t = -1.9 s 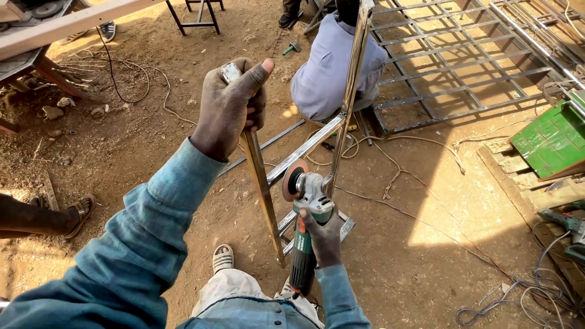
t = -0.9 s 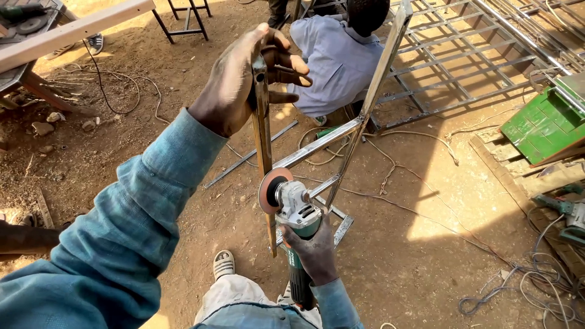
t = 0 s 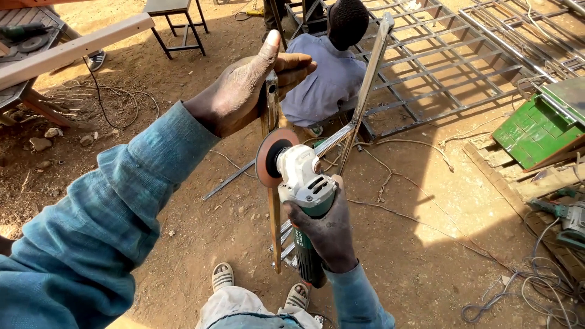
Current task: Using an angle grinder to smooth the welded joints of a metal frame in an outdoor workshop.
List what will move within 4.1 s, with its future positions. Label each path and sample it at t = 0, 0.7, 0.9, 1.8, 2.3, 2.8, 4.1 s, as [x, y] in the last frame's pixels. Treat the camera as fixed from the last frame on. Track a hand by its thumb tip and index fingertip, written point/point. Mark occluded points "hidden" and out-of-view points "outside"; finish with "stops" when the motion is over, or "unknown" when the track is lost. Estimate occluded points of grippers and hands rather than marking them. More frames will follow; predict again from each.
green angle grinder with orange disc: [306, 203] [295, 239] [291, 234] [289, 236] [263, 252] [245, 248] [250, 230]
ladder-shaped welded metal frame: [324, 144] [313, 148] [314, 148] [307, 147] [286, 145] [276, 142] [284, 127]
left hand: [272, 36]/[311, 59] [262, 28]/[295, 65] [265, 29]/[301, 65] [268, 38]/[296, 58] [272, 33]/[283, 64] [281, 47]/[263, 71] [266, 41]/[252, 52]
right hand: [287, 207]/[310, 179] [281, 235]/[297, 219] [276, 231]/[297, 210] [271, 231]/[293, 212] [256, 235]/[276, 228] [254, 228]/[270, 226] [255, 209]/[271, 208]

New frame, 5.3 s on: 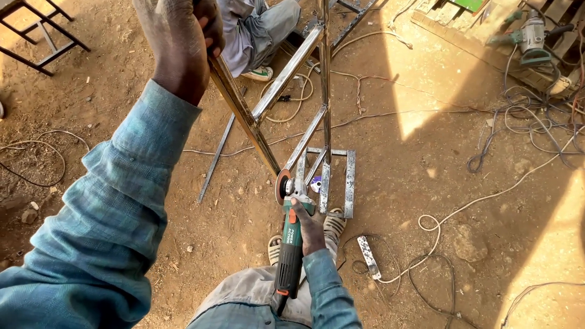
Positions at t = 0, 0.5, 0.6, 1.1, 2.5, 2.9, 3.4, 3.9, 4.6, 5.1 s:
green angle grinder with orange disc: [292, 232] [300, 222] [303, 209] [310, 191] [310, 201] [295, 233] [306, 238] [309, 230] [314, 229] [301, 213]
ladder-shaped welded metal frame: [291, 96] [284, 96] [283, 94] [280, 89] [301, 76] [303, 90] [296, 89] [304, 88] [304, 105] [306, 109]
left hand: outside/[185, 8] outside/[170, 21] outside/[163, 19] outside/[147, 7] outside outside/[164, 4] [260, 49]/[262, 78] [267, 48]/[260, 85] [252, 46]/[240, 61] [245, 47]/[232, 56]
right hand: [293, 202]/[293, 200] [303, 191]/[300, 193] [306, 181]/[303, 186] [310, 164]/[308, 169] [310, 175]/[306, 174] [293, 208]/[292, 210] [309, 211]/[306, 213] [312, 202]/[311, 205] [316, 204]/[313, 211] [308, 190]/[299, 195]

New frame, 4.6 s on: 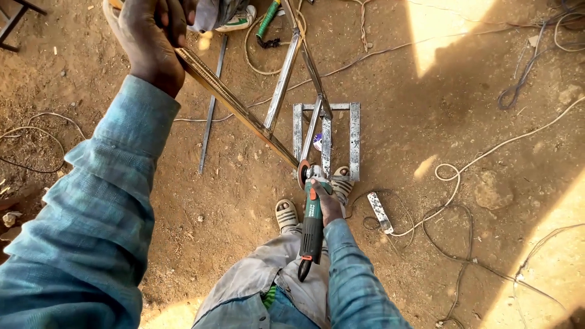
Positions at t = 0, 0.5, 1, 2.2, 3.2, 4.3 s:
green angle grinder with orange disc: [314, 208] [292, 200] [319, 210] [324, 209] [330, 140] [330, 131]
ladder-shaped welded metal frame: [270, 73] [277, 75] [277, 72] [284, 64] [291, 48] [289, 27]
left hand: outside/[157, 22] outside/[146, 14] outside/[140, 7] outside/[140, 3] outside/[145, 9] outside/[158, 15]
right hand: [313, 181]/[311, 187] [297, 174]/[290, 176] [327, 182]/[313, 192] [328, 183]/[314, 195] [330, 114]/[328, 122] [335, 106]/[332, 113]

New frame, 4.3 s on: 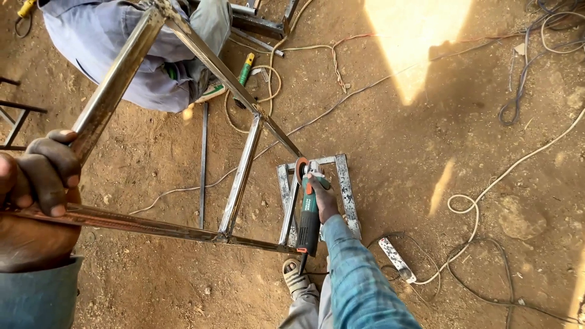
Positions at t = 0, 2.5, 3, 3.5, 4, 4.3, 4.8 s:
green angle grinder with orange disc: [310, 203] [321, 196] [309, 172] [281, 116] [288, 117] [267, 119] [53, 102]
ladder-shaped welded metal frame: [210, 151] hidden [190, 127] [136, 120] [101, 123] [62, 170] [43, 268]
right hand: [310, 177]/[309, 181] [315, 170]/[317, 179] [298, 146]/[304, 143] [259, 80]/[276, 72] [265, 79]/[280, 63] [235, 62]/[262, 55] unknown

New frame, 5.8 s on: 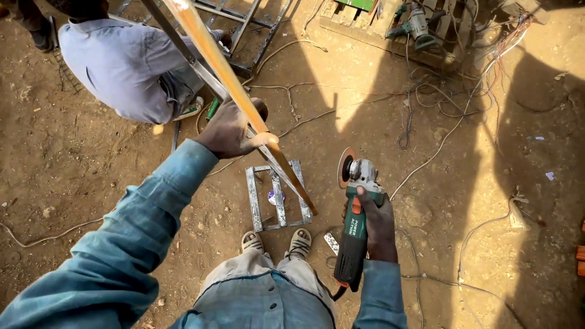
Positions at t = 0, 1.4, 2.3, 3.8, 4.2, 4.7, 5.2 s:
green angle grinder with orange disc: [356, 222] [321, 197] [307, 174] [275, 138] [295, 168] [250, 130] [325, 199]
ladder-shaped welded metal frame: [233, 110] [205, 126] [197, 132] [187, 131] [188, 136] [185, 140] [208, 195]
left hand: [276, 142]/[259, 126] [226, 119]/[225, 115] [225, 130]/[220, 126] [229, 124]/[221, 120] [218, 134]/[212, 131] [231, 135]/[225, 132] [240, 183]/[242, 185]
right hand: [359, 188]/[362, 190] [303, 168]/[313, 168] [287, 149]/[296, 142] [241, 114]/[258, 96] [265, 146]/[279, 137] [210, 119]/[231, 80] [310, 190]/[319, 175]

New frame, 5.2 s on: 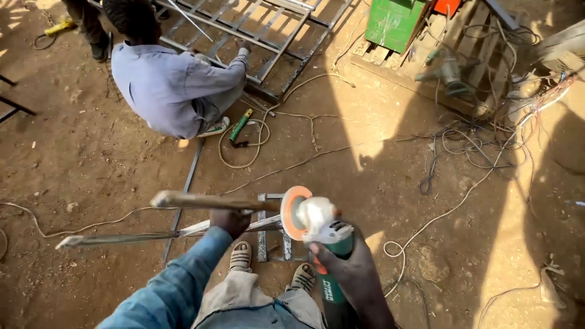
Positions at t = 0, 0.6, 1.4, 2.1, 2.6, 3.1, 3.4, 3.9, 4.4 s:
green angle grinder with orange disc: [327, 256] [350, 267] [373, 304] [350, 286] [288, 258] [294, 262] [266, 254] [303, 261] [267, 270]
ladder-shaped welded metal frame: [215, 224] [179, 211] [166, 215] [164, 226] [148, 233] [143, 238] [141, 235] [131, 250] [135, 245]
left hand: [248, 216]/[250, 217] [216, 203]/[203, 212] [199, 191]/[176, 215] [197, 203]/[183, 221] [185, 221]/[172, 227] [181, 223]/[169, 228] [177, 222]/[166, 228] [153, 229]/[152, 238] [157, 224]/[153, 235]
right hand: [312, 245]/[325, 228] [341, 251]/[349, 237] [365, 278]/[374, 268] [338, 263]/[346, 250] [260, 243]/[273, 226] [264, 242]/[277, 231] [233, 247]/[248, 226] [281, 240]/[294, 242] [244, 250]/[259, 239]

